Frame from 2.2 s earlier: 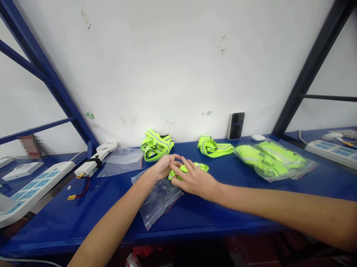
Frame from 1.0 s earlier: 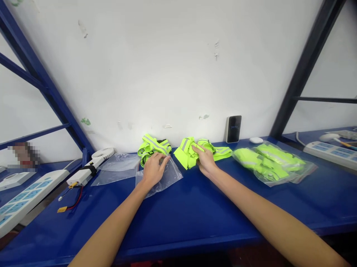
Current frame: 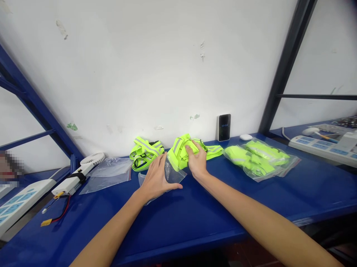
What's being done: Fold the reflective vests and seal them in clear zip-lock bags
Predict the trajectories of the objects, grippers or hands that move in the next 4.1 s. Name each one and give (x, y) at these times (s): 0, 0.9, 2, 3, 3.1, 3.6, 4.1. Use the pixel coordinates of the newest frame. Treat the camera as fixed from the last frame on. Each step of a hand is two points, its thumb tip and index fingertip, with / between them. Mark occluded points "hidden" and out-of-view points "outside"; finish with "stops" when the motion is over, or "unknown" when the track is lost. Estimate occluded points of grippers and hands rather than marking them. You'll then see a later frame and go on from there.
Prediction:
neon yellow reflective vest: (181, 151) (171, 159) (174, 161) (173, 164) (173, 164) (167, 166) (169, 167)
clear zip-lock bag: (166, 177) (148, 189) (147, 185) (146, 181) (145, 181) (139, 184) (137, 186)
left hand: (180, 184)/(168, 152) (177, 171)/(166, 152) (179, 172)/(167, 150) (178, 175)/(171, 158) (178, 175)/(171, 159) (174, 174)/(170, 159) (174, 172)/(171, 161)
right hand: (187, 145)/(190, 140) (174, 155)/(176, 147) (173, 151)/(174, 149) (173, 159)/(170, 155) (172, 160)/(169, 156) (166, 164)/(163, 159) (171, 159)/(169, 161)

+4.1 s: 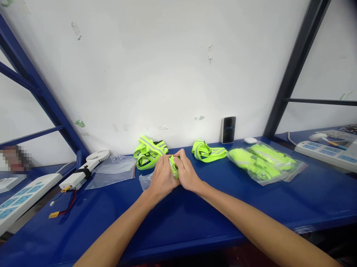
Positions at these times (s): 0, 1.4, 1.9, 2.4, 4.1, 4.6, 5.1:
neon yellow reflective vest: (174, 166) (148, 197) (149, 195) (148, 195) (156, 185) (156, 185) (158, 188)
clear zip-lock bag: (147, 182) (153, 198) (156, 195) (155, 194) (160, 185) (160, 184) (162, 187)
left hand: (178, 171)/(176, 161) (177, 175)/(181, 159) (167, 169)/(164, 172) (165, 167)/(165, 175) unknown
right hand: (176, 158)/(174, 160) (164, 171)/(161, 179) (174, 179)/(176, 185) (178, 179)/(170, 179) (173, 165)/(173, 165) (173, 166)/(173, 164) (175, 163)/(173, 166)

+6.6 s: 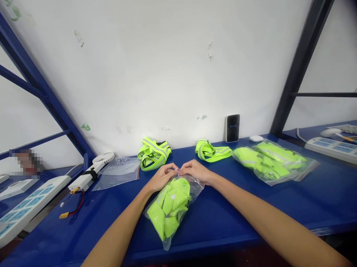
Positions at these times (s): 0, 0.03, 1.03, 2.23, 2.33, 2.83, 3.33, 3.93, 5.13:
neon yellow reflective vest: (170, 206) (170, 206) (168, 202) (168, 203) (169, 201) (172, 208) (174, 206) (174, 206) (179, 203)
clear zip-lock bag: (172, 205) (172, 206) (169, 202) (170, 203) (170, 201) (172, 208) (174, 206) (174, 206) (179, 203)
left hand: (180, 170)/(178, 174) (180, 170)/(178, 174) (178, 173)/(176, 177) (179, 171)/(176, 176) (177, 170)/(173, 174) (173, 178)/(174, 180) (176, 175)/(173, 179) (176, 177)/(174, 179) (177, 174)/(175, 178)
right hand: (181, 174)/(180, 176) (181, 173)/(180, 176) (180, 175)/(177, 177) (178, 173)/(179, 177) (179, 169)/(181, 175) (177, 180)/(178, 182) (178, 176)/(177, 179) (178, 177)/(178, 178) (177, 172)/(180, 177)

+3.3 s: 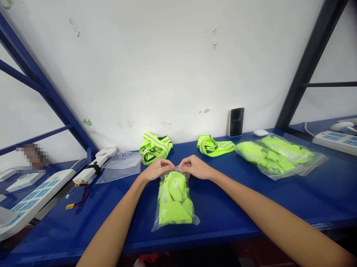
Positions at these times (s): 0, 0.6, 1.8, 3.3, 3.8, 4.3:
neon yellow reflective vest: (175, 199) (175, 199) (180, 196) (186, 196) (202, 148) (235, 138)
clear zip-lock bag: (175, 199) (175, 199) (180, 196) (187, 197) (203, 145) (238, 138)
left hand: (177, 169)/(174, 173) (177, 171)/(175, 173) (178, 168)/(175, 172) (180, 167)/(170, 175) (168, 158)/(169, 164) (138, 152)/(140, 155)
right hand: (178, 170)/(178, 173) (178, 171)/(179, 172) (178, 167)/(181, 171) (180, 165)/(189, 169) (221, 124)/(223, 131) (251, 125)/(253, 120)

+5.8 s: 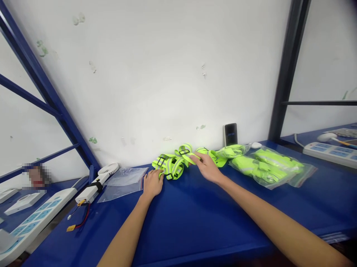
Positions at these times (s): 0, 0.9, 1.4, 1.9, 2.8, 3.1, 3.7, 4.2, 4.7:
neon yellow reflective vest: (175, 163) (181, 168) (178, 165) (181, 163) (172, 172) (175, 175) (176, 173) (182, 174) (181, 165)
left hand: (164, 175)/(165, 172) (160, 172)/(159, 171) (183, 184)/(187, 171) (170, 174)/(170, 160) (170, 175)/(170, 165) (173, 177)/(175, 166) (163, 177)/(165, 165) (167, 173)/(161, 159) (184, 177)/(195, 182)
right hand: (192, 155)/(195, 165) (177, 158)/(174, 147) (190, 179)/(184, 173) (191, 160)/(190, 156) (186, 167)/(185, 163) (185, 166)/(177, 172) (181, 173)/(182, 180) (191, 161)/(191, 170) (196, 156)/(193, 157)

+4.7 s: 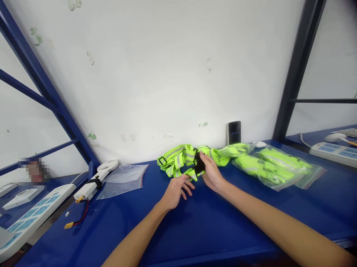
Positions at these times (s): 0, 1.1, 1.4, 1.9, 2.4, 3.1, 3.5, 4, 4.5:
neon yellow reflective vest: (181, 162) (179, 175) (181, 174) (176, 170) (182, 172) (176, 177) (185, 178) (182, 171) (183, 170)
left hand: (185, 174)/(196, 180) (184, 179)/(184, 168) (195, 201)/(192, 177) (181, 170)/(182, 167) (177, 167)/(184, 164) (178, 170)/(183, 163) (190, 192)/(190, 177) (191, 180)/(191, 171) (181, 166)/(183, 161)
right hand: (199, 153)/(195, 154) (181, 180)/(186, 174) (186, 181)/(184, 171) (188, 164)/(180, 172) (184, 174)/(188, 177) (183, 179)/(178, 176) (185, 178)/(184, 170) (192, 161)/(185, 170) (186, 169)/(181, 170)

